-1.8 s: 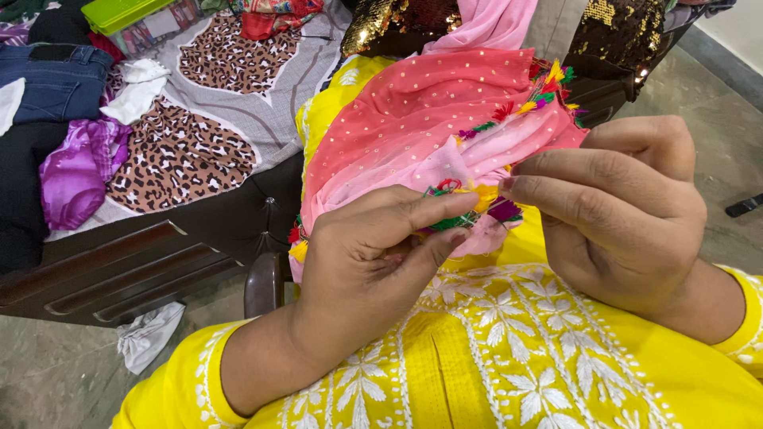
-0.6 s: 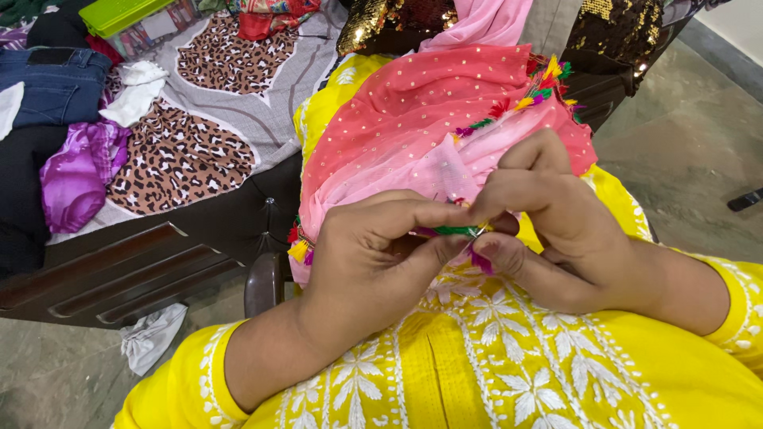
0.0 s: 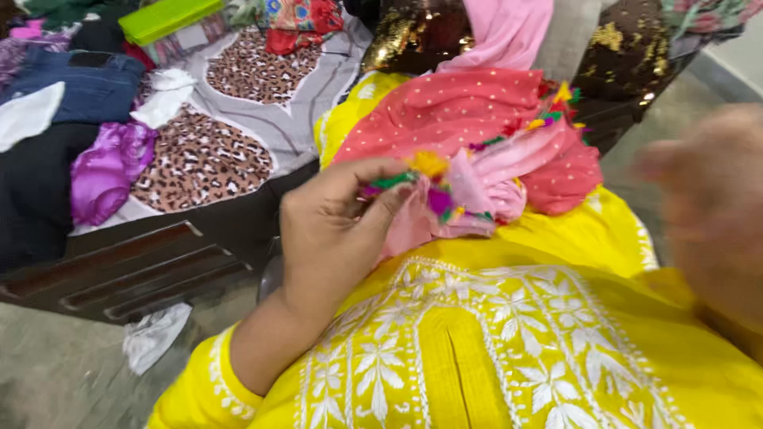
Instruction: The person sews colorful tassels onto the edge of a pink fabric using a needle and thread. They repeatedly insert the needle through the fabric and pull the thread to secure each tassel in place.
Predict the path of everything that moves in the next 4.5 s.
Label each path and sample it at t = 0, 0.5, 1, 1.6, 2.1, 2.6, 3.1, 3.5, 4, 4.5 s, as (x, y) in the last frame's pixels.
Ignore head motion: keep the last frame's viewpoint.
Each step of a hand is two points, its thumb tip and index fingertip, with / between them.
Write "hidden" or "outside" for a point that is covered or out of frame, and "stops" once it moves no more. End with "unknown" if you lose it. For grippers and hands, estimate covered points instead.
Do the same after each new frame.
pink dotted fabric with colorful tassels: (459, 153) (474, 169) (460, 179) (461, 178) (449, 177) stops
thin metal needle: hidden hidden hidden hidden (497, 248) (494, 244) (499, 252) (498, 253) (497, 262) (494, 263)
left hand: (404, 198)/(402, 171) (458, 243)/(439, 195) (447, 260)/(460, 224) (448, 239)/(462, 206) (449, 245)/(456, 207) (449, 254)/(472, 240) (463, 273)/(480, 239) (466, 277)/(478, 246) (467, 282)/(485, 252) (463, 280)/(478, 256)
right hand: (619, 225)/(602, 237) (488, 283)/(500, 213) (513, 213)/(506, 222) (543, 199)/(527, 152) (544, 249)/(516, 238) (546, 243)/(510, 232) (556, 235)/(520, 230) (559, 242)/(515, 229) (542, 243)/(514, 240) (540, 255)/(514, 245)

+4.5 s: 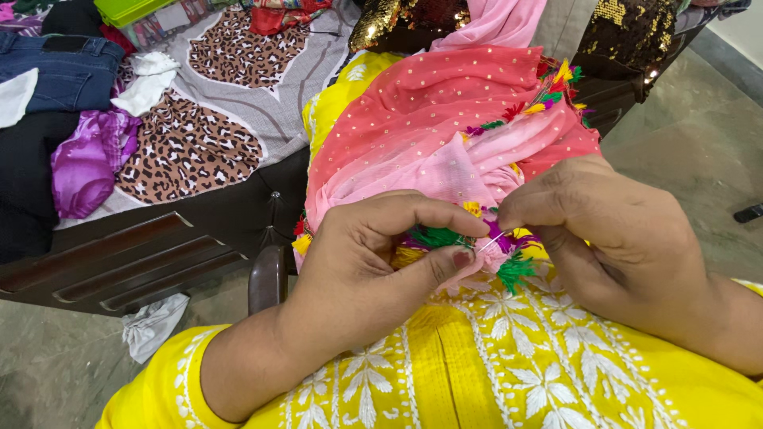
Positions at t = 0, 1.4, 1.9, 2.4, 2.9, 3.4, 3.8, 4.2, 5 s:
pink dotted fabric with colorful tassels: (446, 145) (444, 146) (447, 146) (446, 147) (447, 148) (449, 149) (453, 124) (471, 136) (439, 145)
thin metal needle: (494, 241) (509, 245) (504, 242) (506, 239) (493, 253) hidden hidden hidden hidden
left hand: (460, 260)/(477, 233) (459, 262)/(478, 231) (463, 265)/(482, 234) (464, 266)/(482, 238) (467, 267)/(482, 237) (477, 287)/(490, 271) (372, 208)/(361, 187) (441, 218)/(419, 163) (411, 223)/(412, 222)
right hand: (546, 231)/(518, 220) (566, 215)/(533, 214) (560, 219)/(527, 209) (559, 221)/(526, 211) (562, 239)/(515, 229) (557, 328)/(548, 324) (630, 278)/(631, 212) (507, 268)/(498, 196) (505, 228)/(497, 236)

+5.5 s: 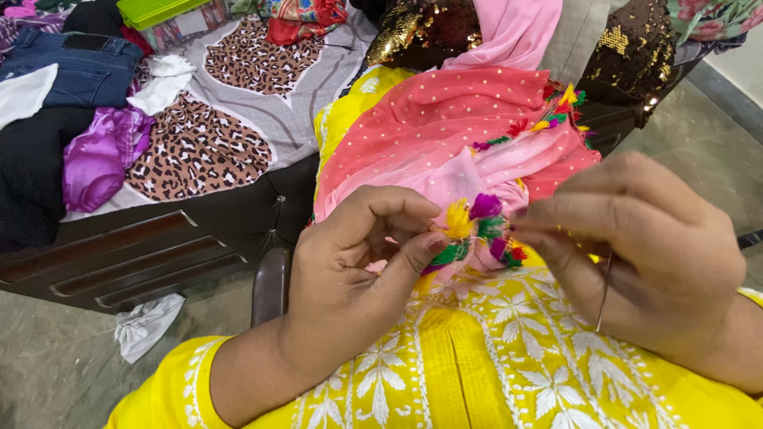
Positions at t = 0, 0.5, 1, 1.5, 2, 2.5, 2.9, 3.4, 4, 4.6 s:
pink dotted fabric with colorful tassels: (453, 158) (448, 159) (447, 160) (445, 159) (431, 159) (422, 160) (419, 160) (433, 159) (451, 154) (445, 156)
thin metal needle: (606, 284) (544, 297) (545, 302) (549, 287) (570, 280) (575, 278) (579, 293) (585, 313) (577, 316) (596, 296)
left hand: (432, 244)/(429, 212) (439, 252)/(435, 221) (449, 255)/(450, 230) (446, 260)/(430, 246) (440, 273)/(476, 263) (456, 285)/(459, 265) (438, 276)/(450, 274) (430, 294)/(458, 279) (455, 328)/(443, 320) (452, 347)/(466, 308)
right hand: (519, 230)/(526, 208) (483, 261)/(481, 242) (479, 289)/(474, 261) (493, 295)/(479, 276) (522, 312)/(495, 280) (530, 313)/(499, 281) (572, 246)/(576, 200) (511, 288)/(492, 278) (500, 302)/(503, 282) (504, 316)/(504, 290)

